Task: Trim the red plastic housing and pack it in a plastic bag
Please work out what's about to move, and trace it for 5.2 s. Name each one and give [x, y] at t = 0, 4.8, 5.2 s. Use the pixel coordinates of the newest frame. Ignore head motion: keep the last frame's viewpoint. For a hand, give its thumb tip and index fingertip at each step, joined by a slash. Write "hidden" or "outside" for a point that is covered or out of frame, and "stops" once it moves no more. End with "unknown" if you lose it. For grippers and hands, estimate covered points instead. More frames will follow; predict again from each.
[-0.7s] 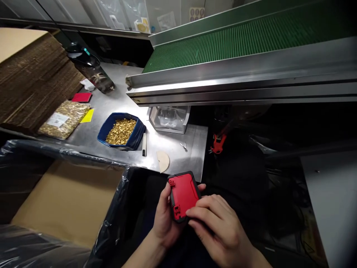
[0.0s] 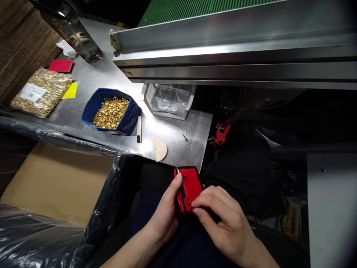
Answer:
red and black plastic housing: [189, 189] [140, 187] [156, 234]
left hand: [180, 174]/[195, 177] [128, 207]/[152, 170] outside/[185, 237]

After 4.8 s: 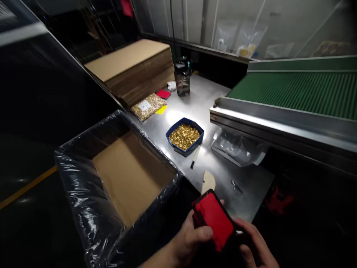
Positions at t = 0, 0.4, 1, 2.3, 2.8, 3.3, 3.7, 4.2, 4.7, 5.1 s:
red and black plastic housing: [214, 220] outside outside outside outside outside outside outside outside outside
left hand: [212, 237]/[220, 207] outside outside outside outside outside outside outside outside outside

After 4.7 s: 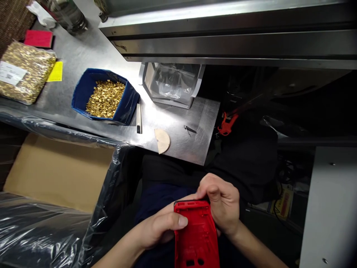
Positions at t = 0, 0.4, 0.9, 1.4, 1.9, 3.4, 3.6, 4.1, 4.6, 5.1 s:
red and black plastic housing: [196, 235] [194, 234] [191, 240] [188, 233] [191, 224] [192, 232] [192, 234] [196, 236] [186, 218] [174, 204]
small metal nail clipper: [190, 130] [190, 130] [190, 130] [193, 135] [191, 205] [191, 208] [191, 208] [194, 207] [201, 164] [187, 130]
left hand: [189, 225]/[212, 203] [187, 221]/[209, 202] outside/[199, 194] [167, 267]/[195, 192] [195, 257]/[198, 187] [195, 262]/[200, 189] [197, 265]/[199, 190] [196, 263]/[201, 191] [184, 247]/[192, 183] [181, 204]/[173, 174]
right hand: [211, 188]/[199, 201] [215, 200]/[194, 199] [187, 136]/[190, 129] [189, 138]/[191, 135] [200, 214]/[191, 205] [200, 217]/[188, 203] [201, 220]/[189, 205] [206, 210]/[194, 202] [201, 166]/[198, 161] [189, 144]/[190, 141]

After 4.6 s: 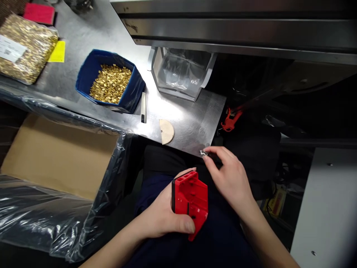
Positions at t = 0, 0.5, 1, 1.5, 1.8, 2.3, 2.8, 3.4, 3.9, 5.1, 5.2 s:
red and black plastic housing: [190, 203] [178, 190] [179, 185] [179, 185] [180, 183] [182, 189] [182, 182] [181, 170] [184, 176] [186, 167] [187, 167]
small metal nail clipper: [205, 154] [191, 122] stops
left hand: [191, 226]/[195, 171] [185, 190]/[176, 163] [175, 167]/[178, 159] [171, 161]/[180, 158] [173, 162]/[181, 160] [182, 178]/[189, 173] [174, 161]/[186, 165] [182, 175]/[178, 149] [181, 162]/[186, 158] [194, 190]/[179, 146] [194, 190]/[178, 147]
right hand: [205, 156]/[202, 151] [194, 135]/[194, 132] [182, 207]/[187, 210] [183, 205]/[186, 208] [184, 197]/[184, 203] [183, 185]/[182, 192] [187, 177]/[181, 187] [184, 183]/[185, 188] [184, 176]/[193, 189] [191, 169]/[183, 175] [194, 166]/[185, 173]

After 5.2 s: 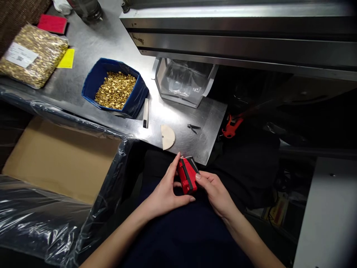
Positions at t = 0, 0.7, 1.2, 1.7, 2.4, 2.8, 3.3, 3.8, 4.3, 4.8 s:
red and black plastic housing: [188, 174] [176, 182] [176, 180] [182, 170] [172, 203] [150, 212] [150, 198] [167, 189] stops
beige half-round pad: [167, 137] [167, 137] [167, 137] [167, 137] [167, 137] [166, 136] [181, 146] [207, 180] [184, 194] [176, 193]
left hand: [194, 199]/[180, 154] [152, 176]/[174, 173] [153, 177]/[174, 174] [164, 171]/[187, 165] [151, 157]/[185, 163] [137, 219]/[169, 188] [137, 199]/[153, 174] [161, 165]/[170, 171] [167, 164]/[174, 172] [168, 163]/[179, 171]
right hand: [195, 174]/[186, 181] [204, 185]/[199, 183] [186, 207]/[182, 197] [194, 180]/[187, 177] [173, 178]/[166, 187] [157, 150]/[163, 145] [177, 142]/[176, 137] [203, 176]/[203, 174] [193, 203]/[179, 190] [183, 194]/[181, 195]

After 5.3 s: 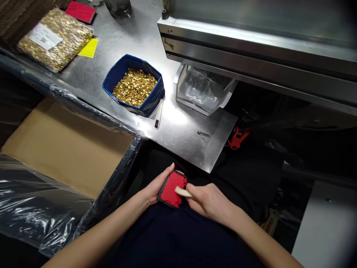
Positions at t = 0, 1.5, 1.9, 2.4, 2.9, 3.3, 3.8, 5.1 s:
red and black plastic housing: [172, 189] [170, 189] [173, 191] [169, 191] [164, 189] [165, 194] [168, 200] [190, 205]
beige half-round pad: [184, 193] [178, 185] [182, 187] [181, 150] [180, 144] stops
orange air blow gun: [238, 138] [238, 138] [238, 138] [238, 138] [231, 140] [236, 172] [205, 196] [230, 193]
left hand: [174, 163]/[182, 175] [172, 163]/[180, 176] [175, 164]/[181, 178] [166, 168]/[178, 172] [159, 171]/[177, 169] [159, 178]/[172, 169] [163, 188]/[171, 175] [188, 226]/[208, 183]
right hand: [186, 196]/[186, 197] [186, 195]/[187, 196] [182, 194]/[182, 194] [186, 153]/[190, 145] [238, 140]/[229, 134] [233, 176]/[228, 171] [216, 208]/[221, 206] [241, 201]/[248, 200]

